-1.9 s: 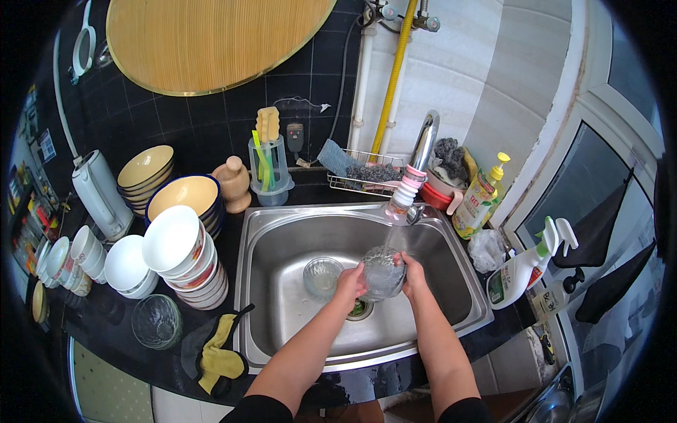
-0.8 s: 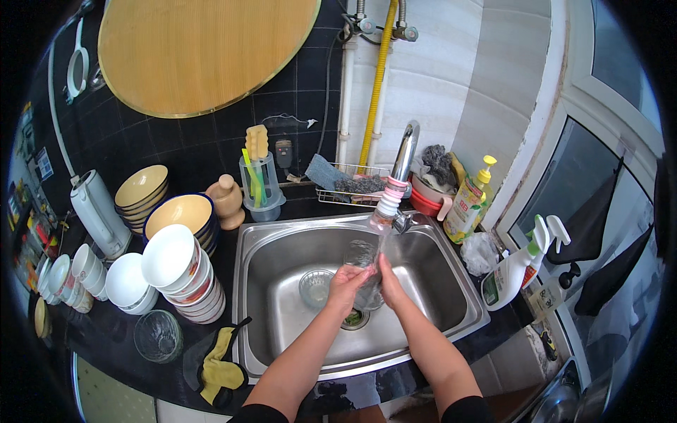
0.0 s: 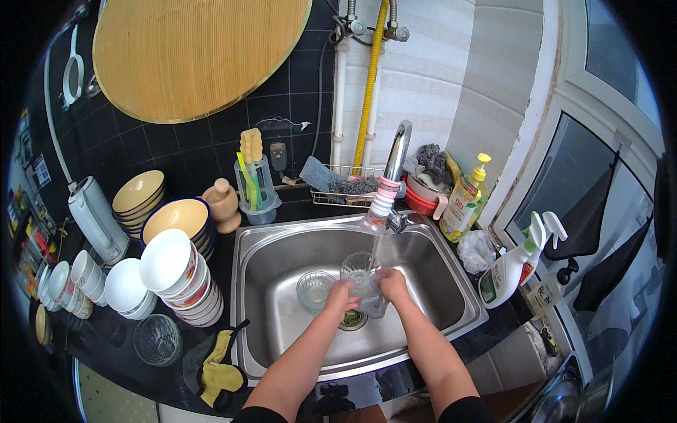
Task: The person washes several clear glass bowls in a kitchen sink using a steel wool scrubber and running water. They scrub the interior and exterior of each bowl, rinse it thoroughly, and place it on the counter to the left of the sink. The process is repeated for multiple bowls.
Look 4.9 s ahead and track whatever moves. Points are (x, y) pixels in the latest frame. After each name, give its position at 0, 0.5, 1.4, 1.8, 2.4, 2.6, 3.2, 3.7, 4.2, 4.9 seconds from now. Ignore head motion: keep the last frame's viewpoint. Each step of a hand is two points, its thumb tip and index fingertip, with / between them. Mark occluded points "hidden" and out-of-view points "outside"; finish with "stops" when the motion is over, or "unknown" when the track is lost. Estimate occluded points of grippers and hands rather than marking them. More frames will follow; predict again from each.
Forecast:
clear patterned glass bowl: (361, 273) (361, 284) (360, 274) (355, 272) (362, 268) (369, 271) (364, 274) (366, 293) (365, 283) (355, 265)
left hand: (354, 284)/(343, 278) (357, 293)/(359, 295) (357, 290)/(351, 280) (350, 288)/(339, 275) (348, 283)/(338, 260) (353, 285)/(348, 266) (353, 281)/(356, 283) (346, 285)/(358, 298) (360, 283)/(352, 265) (336, 272)/(338, 247)
right hand: (378, 279)/(380, 271) (370, 279)/(369, 266) (369, 287)/(369, 283) (359, 290)/(356, 283) (364, 282)/(380, 271) (373, 268)/(382, 267) (384, 269)/(387, 269) (383, 282)/(385, 298) (370, 285)/(369, 290) (372, 260)/(366, 257)

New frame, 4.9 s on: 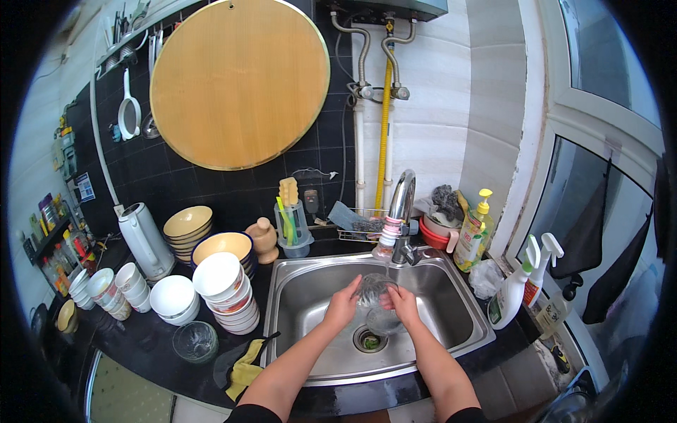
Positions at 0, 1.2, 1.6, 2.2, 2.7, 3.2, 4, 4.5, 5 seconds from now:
clear patterned glass bowl: (376, 292) (341, 300) (330, 303) (215, 333) (201, 318) (200, 319) (204, 334) (196, 337) (196, 337)
gray mesh scrubbing cloth: hidden hidden hidden hidden hidden hidden hidden (376, 333) (388, 322)
left hand: (358, 297)/(360, 276) (309, 310)/(322, 285) (299, 314)/(307, 285) (189, 322)/(189, 312) (192, 342)/(191, 349) (196, 342)/(192, 351) (191, 337)/(193, 352) (177, 336)/(173, 343) (260, 336)/(250, 342)
right hand: (391, 289)/(386, 287) (357, 299)/(367, 297) (352, 302)/(360, 302) (247, 340)/(253, 351) (225, 326)/(230, 336) (225, 324)/(229, 337) (224, 333)/(231, 345) (235, 342)/(252, 355) (391, 325)/(397, 319)

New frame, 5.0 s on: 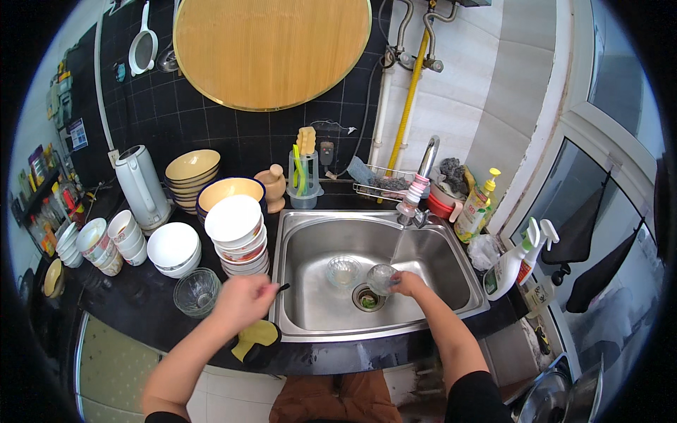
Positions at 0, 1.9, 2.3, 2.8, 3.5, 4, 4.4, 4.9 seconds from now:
gray mesh scrubbing cloth: (389, 282) (391, 283) (384, 275) (382, 277) (413, 260) (409, 267) (383, 261) (384, 269)
left hand: (275, 289)/(263, 296) (375, 299)/(374, 296) (377, 291)/(375, 288) (388, 293)/(369, 278) (371, 288)/(366, 280) (369, 277)/(364, 272) (377, 268)/(377, 271) (369, 263)/(369, 268)
right hand: (388, 286)/(393, 281) (388, 295)/(391, 288) (382, 290)/(387, 288) (383, 282)/(388, 284) (409, 266)/(415, 268) (406, 265)/(415, 267) (384, 283)/(383, 275) (385, 285)/(386, 279)

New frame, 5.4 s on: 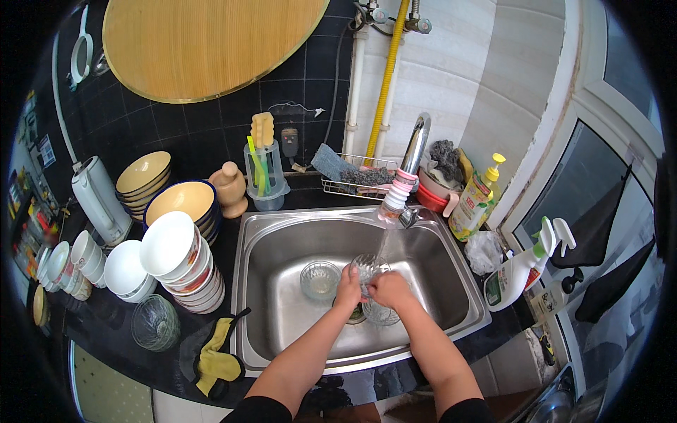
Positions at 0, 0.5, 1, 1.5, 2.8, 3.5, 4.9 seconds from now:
clear patterned glass bowl: (369, 274) (358, 285) (384, 269) (360, 264) (368, 260) (368, 252) (374, 259)
gray mesh scrubbing cloth: (368, 286) (360, 282) (408, 250) (357, 255) (374, 310) (376, 315) (376, 315)
left hand: (352, 268)/(351, 266) (347, 265)/(355, 278) (373, 275)/(375, 273) (368, 275)/(367, 269) (356, 258)/(362, 257) (349, 255)/(354, 258) (377, 269)/(359, 257)
right hand: (369, 292)/(374, 282) (355, 294)/(365, 283) (408, 245)/(400, 248) (358, 271)/(358, 265) (379, 296)/(380, 294) (395, 251)/(389, 251) (393, 247)/(391, 254)

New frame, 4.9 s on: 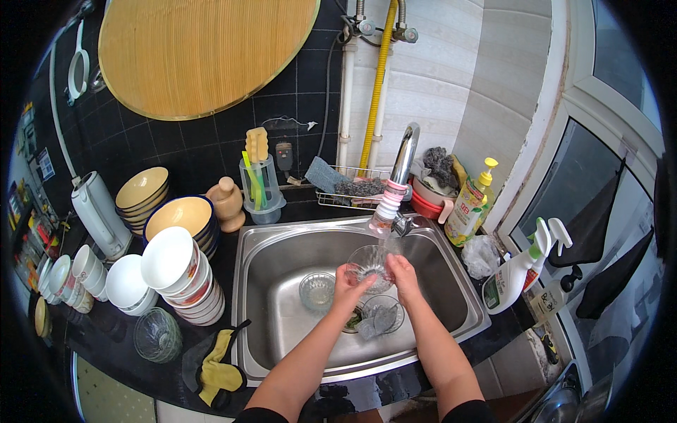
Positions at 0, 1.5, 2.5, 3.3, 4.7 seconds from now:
clear patterned glass bowl: (371, 269) (357, 275) (368, 292) (324, 299) (150, 328)
left hand: (374, 278)/(357, 267) (346, 279)/(333, 272) (360, 292)/(351, 283) (287, 306)/(302, 273) (146, 323)/(145, 323)
right hand: (390, 256)/(388, 263) (361, 300)/(359, 294) (376, 295)/(376, 296) (347, 289)/(361, 288) (259, 309)/(261, 316)

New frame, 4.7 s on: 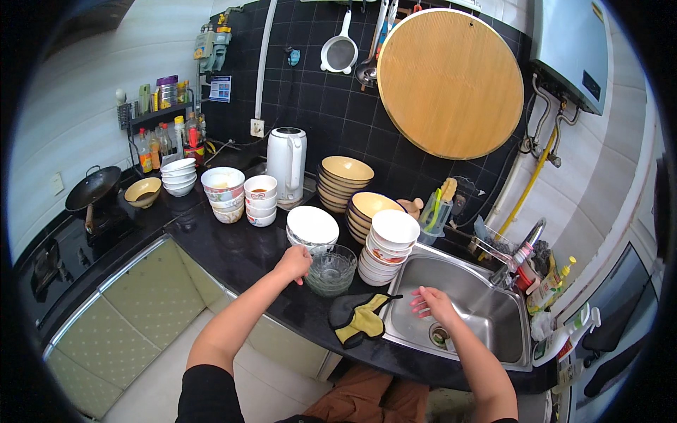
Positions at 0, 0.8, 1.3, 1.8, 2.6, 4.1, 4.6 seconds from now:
clear patterned glass bowl: (465, 341) (465, 341) (465, 341) (462, 335) (488, 303) (488, 301) (477, 295)
gray mesh scrubbing cloth: (460, 344) (460, 344) (452, 347) (447, 339) (497, 308) (487, 300) (471, 288)
left hand: (311, 261)/(308, 260) (304, 258)/(297, 249) (401, 282)/(396, 279) (447, 318)/(443, 322) (473, 309)/(472, 311) (475, 323)/(476, 320) (459, 295)/(462, 295)
right hand: (422, 288)/(413, 295) (466, 308)/(457, 312) (456, 345)/(458, 342) (452, 346)/(451, 344) (494, 307)/(484, 306) (488, 302)/(481, 299) (464, 306)/(473, 291)

